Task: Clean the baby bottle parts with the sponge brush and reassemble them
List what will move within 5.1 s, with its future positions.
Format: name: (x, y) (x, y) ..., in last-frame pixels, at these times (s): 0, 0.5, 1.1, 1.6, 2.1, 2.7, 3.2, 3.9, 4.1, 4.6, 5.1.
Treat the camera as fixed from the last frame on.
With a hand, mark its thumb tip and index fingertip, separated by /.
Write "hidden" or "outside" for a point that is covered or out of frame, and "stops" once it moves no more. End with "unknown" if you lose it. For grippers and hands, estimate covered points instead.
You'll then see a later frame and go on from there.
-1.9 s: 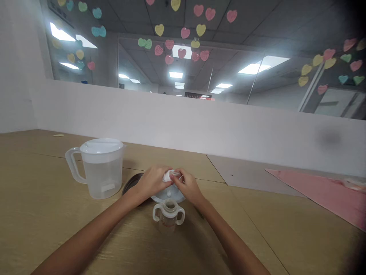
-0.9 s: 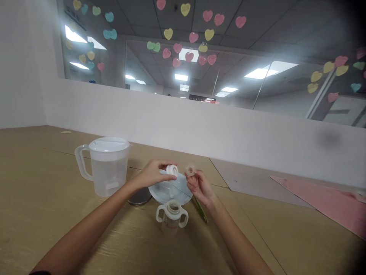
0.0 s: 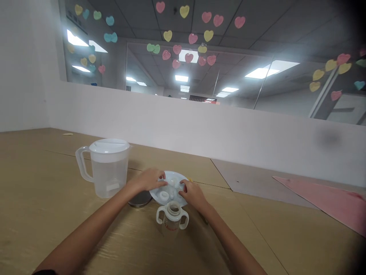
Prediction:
translucent lidded pitcher: (109, 167) (109, 167) (115, 163) (138, 167) (139, 184) (120, 163) (111, 167) stops
yellow sponge brush with green handle: (191, 182) (191, 182) (191, 182) (191, 182) (191, 182) (191, 182) (191, 182) (194, 198) (200, 189) (197, 186) (192, 178)
left hand: (166, 183)/(163, 180) (97, 132)/(89, 131) (104, 135)/(101, 144) (138, 141)/(132, 149) (144, 146)/(133, 157) (110, 132)/(106, 141) (95, 139)/(92, 143) (138, 155)/(136, 157) (159, 160)/(159, 161) (178, 188)/(172, 192) (175, 178)/(177, 169)
right hand: (181, 192)/(180, 184) (186, 191)/(178, 186) (192, 190)/(189, 187) (197, 196)/(193, 196) (197, 196)/(194, 196) (195, 196)/(192, 197) (188, 197)/(184, 196) (196, 205)/(195, 207) (200, 199)/(198, 201) (197, 196)/(194, 199) (196, 198)/(193, 190)

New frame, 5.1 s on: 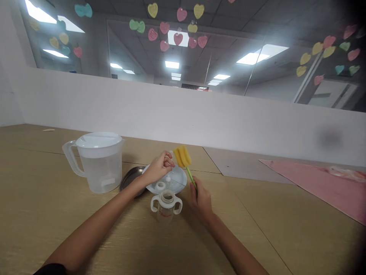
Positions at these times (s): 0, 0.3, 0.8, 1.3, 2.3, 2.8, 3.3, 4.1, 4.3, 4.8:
yellow sponge brush with green handle: (187, 167) (181, 168) (190, 163) (181, 168) (180, 169) (180, 169) (180, 172) (175, 176) (180, 170) (177, 171)
bottle straw with white weighted tip: (169, 170) (165, 170) (168, 174) (168, 158) (135, 182) (133, 182) (130, 182) stops
clear bottle cap: (163, 176) (163, 176) (163, 176) (163, 176) (163, 176) (160, 173) (164, 156) (159, 159) (147, 153) (140, 169)
left hand: (171, 168)/(172, 159) (170, 167)/(172, 168) (172, 167)/(172, 171) (169, 157)/(169, 156) (144, 168)/(143, 168) (160, 174)/(160, 169) (162, 154)/(162, 147) (163, 164)/(164, 150) (144, 155)/(151, 145) (139, 172)/(147, 166)

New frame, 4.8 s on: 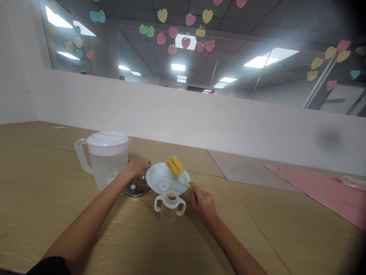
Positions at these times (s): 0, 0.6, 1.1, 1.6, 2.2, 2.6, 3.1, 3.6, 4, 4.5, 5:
yellow sponge brush with green handle: (181, 173) (180, 173) (179, 172) (185, 171) (178, 177) (176, 178) (178, 176) (189, 171) stops
clear silicone nipple: hidden hidden hidden hidden hidden hidden hidden (170, 167) (173, 161) (175, 159) (172, 157)
left hand: (142, 172)/(150, 166) (161, 173)/(166, 169) (168, 183)/(171, 182) (170, 179)/(171, 182) (173, 185)/(173, 185) (171, 188)/(174, 184) unknown
right hand: (192, 189)/(189, 183) (192, 189)/(188, 183) (191, 189)/(188, 183) (190, 187)/(188, 186) (180, 193)/(183, 198) (180, 192)/(183, 202) (180, 191)/(183, 201) (190, 183)/(188, 192) (192, 185)/(192, 196) stops

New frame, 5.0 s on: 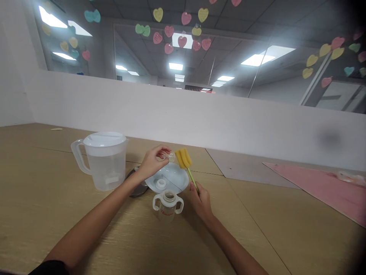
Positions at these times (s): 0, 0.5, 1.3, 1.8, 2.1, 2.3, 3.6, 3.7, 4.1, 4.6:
yellow sponge brush with green handle: (188, 168) (185, 169) (183, 170) (181, 170) (182, 171) (182, 170) (181, 170) (182, 170) (181, 173) (177, 173)
white bottle collar ring: (161, 184) (161, 184) (161, 184) (161, 184) (161, 184) (161, 184) (163, 161) (165, 160) (170, 157) (151, 154)
clear silicone nipple: (170, 157) (144, 165) (139, 184) stops
left hand: (167, 159)/(170, 151) (142, 170)/(142, 167) (139, 180)/(144, 174) (139, 181)/(147, 176) (139, 181)/(147, 175) (139, 181)/(148, 175) (165, 164)/(166, 163) (166, 164)/(166, 162) (169, 161)/(169, 161) (152, 155)/(150, 156)
right hand: (192, 183)/(191, 193) (190, 184)/(191, 194) (188, 185)/(191, 196) (188, 186)/(190, 196) (187, 185)/(188, 195) (188, 185)/(189, 196) (187, 185)/(189, 195) (188, 185)/(188, 194) (187, 185)/(187, 194) (185, 186)/(185, 196)

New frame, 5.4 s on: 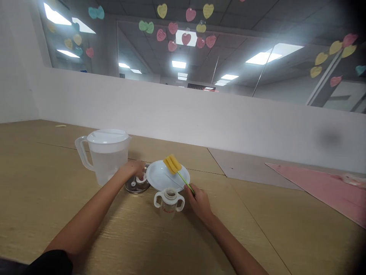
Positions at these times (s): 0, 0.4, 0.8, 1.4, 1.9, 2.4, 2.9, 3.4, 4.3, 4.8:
two-handled baby bottle: (169, 202) (169, 202) (169, 202) (171, 204) (166, 160) (159, 155) (158, 154) (153, 151) (158, 157) (168, 166)
yellow sponge brush with green handle: (178, 173) (178, 172) (182, 170) (188, 168) (195, 165) (179, 170) (177, 170) (173, 172) (175, 175) (182, 181)
left hand: (141, 180)/(140, 176) (141, 183)/(142, 178) (152, 174)/(154, 172) (169, 211)/(177, 197) (167, 169)/(170, 155) (160, 160)/(166, 151) (159, 157)/(166, 150) (155, 157)/(166, 154) (166, 162)/(171, 162) (175, 176)/(180, 175)
right hand: (186, 185)/(187, 195) (186, 185)/(186, 194) (188, 184)/(189, 194) (192, 182)/(193, 192) (198, 183)/(197, 180) (191, 187)/(188, 182) (191, 185)/(187, 178) (192, 186)/(186, 178) (190, 188)/(185, 181) (190, 189)/(185, 181)

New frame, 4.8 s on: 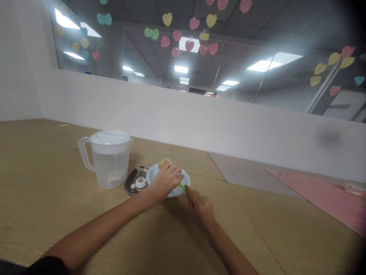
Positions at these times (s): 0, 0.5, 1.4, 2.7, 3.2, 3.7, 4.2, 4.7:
two-handled baby bottle: (168, 169) (154, 154) (163, 161) (173, 206) stops
yellow sponge brush with green handle: (181, 185) (174, 176) (193, 176) (192, 186) (190, 178) stops
left hand: (175, 179)/(180, 179) (161, 158)/(166, 159) (166, 168)/(169, 151) (178, 215)/(184, 197) (180, 190)/(182, 181) (142, 179)/(143, 178) (143, 179)/(143, 177) (142, 168)/(144, 167)
right hand: (190, 193)/(185, 185) (190, 192)/(185, 184) (200, 187)/(198, 188) (195, 193)/(195, 197) (192, 186)/(188, 185) (188, 191)/(180, 189) (186, 192)/(178, 191) (184, 192)/(179, 192)

